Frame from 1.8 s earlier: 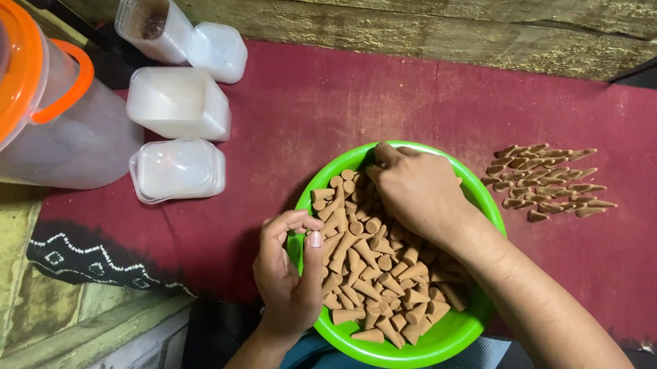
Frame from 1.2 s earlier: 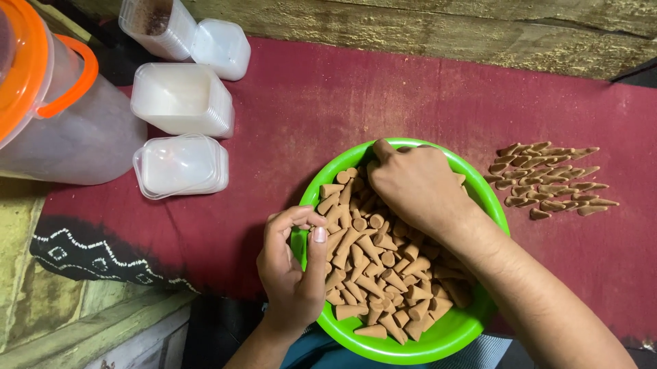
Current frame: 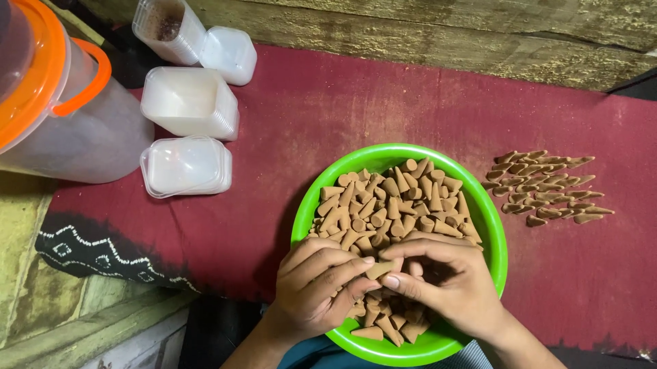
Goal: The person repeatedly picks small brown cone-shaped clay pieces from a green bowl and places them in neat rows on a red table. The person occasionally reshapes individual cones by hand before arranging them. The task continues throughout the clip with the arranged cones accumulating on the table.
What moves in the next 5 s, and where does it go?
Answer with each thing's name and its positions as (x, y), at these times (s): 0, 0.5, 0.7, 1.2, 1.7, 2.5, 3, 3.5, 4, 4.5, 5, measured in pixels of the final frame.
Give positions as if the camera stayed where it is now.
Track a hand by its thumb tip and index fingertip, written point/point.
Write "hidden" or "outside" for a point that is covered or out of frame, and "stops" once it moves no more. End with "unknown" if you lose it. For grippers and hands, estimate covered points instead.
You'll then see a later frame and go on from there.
small brown clay cone: (381, 270) (438, 285) (499, 284) (568, 236) (557, 228) stops
left hand: (377, 280)/(370, 262) (374, 276)/(371, 271) (382, 307)/(371, 271) (365, 252)/(361, 260) (370, 259)/(363, 257) (385, 262)/(381, 245) (350, 246)/(350, 237) (340, 244)/(345, 235) (340, 242)/(346, 236) (352, 244)/(354, 238) (359, 243)/(366, 236)
right hand: (385, 281)/(382, 256) (451, 296)/(458, 281) (516, 290)/(522, 281) (578, 242)/(581, 236) (554, 242)/(567, 228) (401, 289)/(396, 254) (382, 322)/(368, 260) (395, 298)/(354, 250) (386, 287)/(364, 257) (436, 232)/(432, 219) (392, 275)/(368, 250)

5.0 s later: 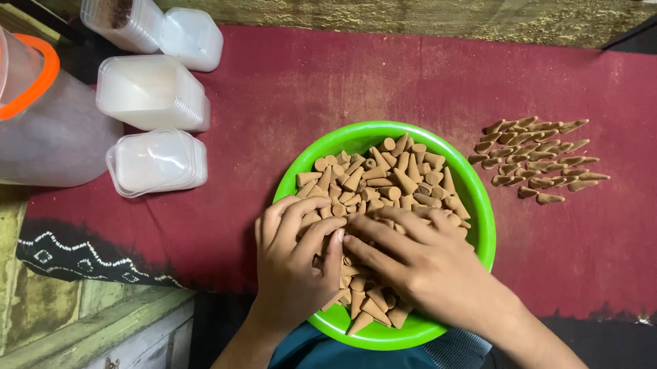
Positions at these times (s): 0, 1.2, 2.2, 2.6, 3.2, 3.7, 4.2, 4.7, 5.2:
left hand: (334, 231)/(342, 224) (317, 217)/(323, 219) (307, 216)/(308, 213) (333, 225)/(329, 216) (337, 232)/(335, 220) (335, 231)/(335, 220) (391, 308)/(389, 284) (401, 328)/(418, 298) (404, 263)/(394, 257)
right hand: (372, 261)/(346, 238) (353, 239)/(348, 225) (575, 198)/(581, 194) (555, 232)/(569, 218) (395, 280)/(422, 223) (333, 285)/(331, 230) (455, 285)/(459, 272) (457, 299)/(460, 288) (455, 278)/(464, 255)

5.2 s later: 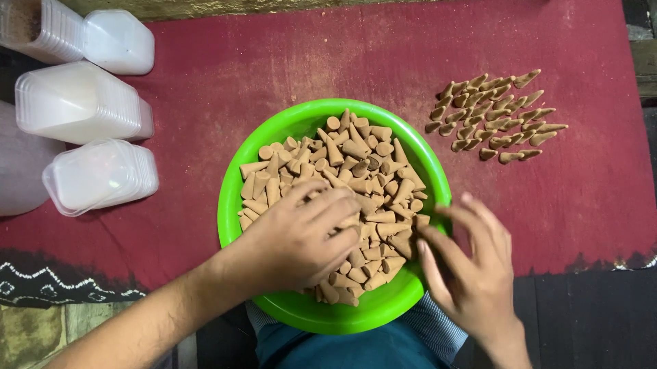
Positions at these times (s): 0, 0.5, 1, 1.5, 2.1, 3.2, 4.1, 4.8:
small brown clay cone: hidden hidden hidden hidden hidden (355, 244) (565, 154) (549, 150)
left hand: (357, 241)/(346, 236) (351, 245)/(350, 236) (352, 240)/(345, 234) (348, 242)/(347, 233) (348, 242)/(345, 233) (363, 257)/(354, 230) (359, 235)/(333, 241) (358, 244)/(345, 232)
right hand: (418, 249)/(424, 225) (405, 208)/(407, 191) (400, 204)/(409, 190) (407, 200)/(407, 181) (406, 203)/(409, 190) (369, 261)/(376, 243) (580, 157)/(582, 154) (426, 262)/(437, 225)

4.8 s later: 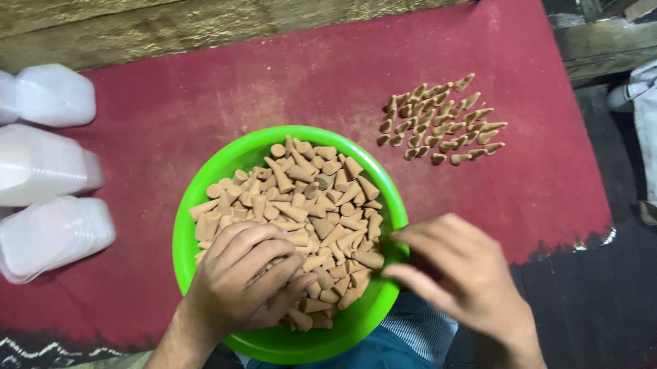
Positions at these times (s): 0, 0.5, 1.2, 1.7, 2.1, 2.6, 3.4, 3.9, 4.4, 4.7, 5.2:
green plastic bowl: (291, 245) (291, 245) (267, 256) (287, 245) (297, 242) (292, 241) (295, 241) stops
left hand: (314, 274)/(300, 263) (281, 270)/(277, 264) (124, 321)/(113, 305) (195, 324)/(203, 315) (192, 312)/(202, 304) (156, 279)/(163, 267) (159, 276)/(169, 264) (163, 276)/(170, 264) stops
right hand: (386, 279)/(392, 241) (367, 249)/(362, 232) (261, 324)/(253, 308) (311, 269)/(277, 246) (271, 320)/(263, 311) (272, 289)/(254, 284) (301, 315)/(278, 303) (244, 296)/(207, 283) (263, 306)/(225, 286) (240, 308)/(235, 286) (302, 237)/(294, 218)

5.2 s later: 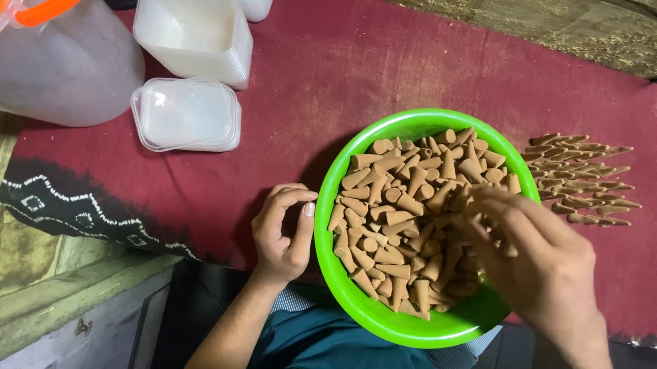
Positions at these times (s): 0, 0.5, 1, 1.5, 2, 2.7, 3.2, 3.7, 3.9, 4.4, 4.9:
small brown clay cone: hidden hidden hidden (419, 238) (486, 318) (611, 231) (590, 220) (573, 224) stops
small brown clay cone: hidden hidden hidden (432, 261) (479, 326) (614, 240) (592, 234) (591, 224) stops
left hand: (307, 206)/(312, 197) (306, 207)/(312, 196) (306, 208)/(313, 197) (298, 210)/(307, 203) (478, 338)/(485, 326) (598, 240)/(599, 234) (579, 226)/(586, 220) (619, 237)/(624, 226) (546, 146)/(551, 146) (399, 121)/(409, 111) (403, 121)/(418, 108)
right hand: (459, 228)/(472, 209) (386, 257)/(364, 233) (420, 255)/(386, 229) (426, 275)/(433, 256) (476, 339)/(480, 325) (614, 243)/(631, 240) (597, 239)/(607, 235) (590, 243)/(615, 236) (599, 243)/(624, 239) (518, 304)/(531, 292) (371, 226)/(378, 213)

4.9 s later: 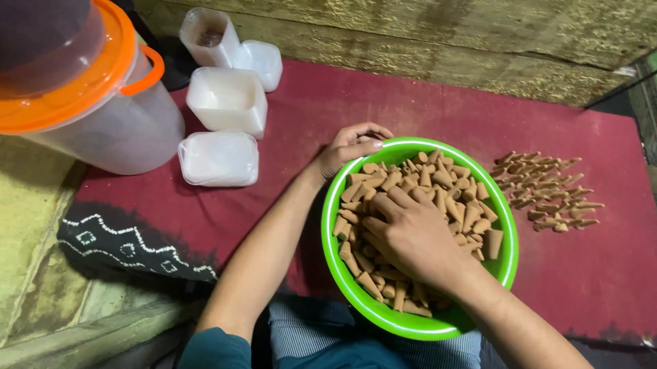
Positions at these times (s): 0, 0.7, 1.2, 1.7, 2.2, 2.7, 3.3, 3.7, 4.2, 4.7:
green plastic bowl: (420, 238) (424, 231) (415, 231) (388, 242) (400, 242) (414, 242) (417, 241) (410, 242) (394, 240) (399, 242)
small brown clay cone: hidden hidden (431, 239) (570, 264) (573, 245) stops
small brown clay cone: hidden hidden hidden hidden hidden hidden hidden (403, 212) (566, 239) (559, 240)
right hand: (365, 231)/(371, 221) (381, 257)/(382, 233) (448, 251)/(439, 240) (564, 270)/(582, 268) (568, 248)/(579, 246) (407, 262)/(395, 236) (392, 224)/(394, 231) (419, 215)/(400, 216) (575, 240)/(575, 241) (563, 248)/(568, 242)

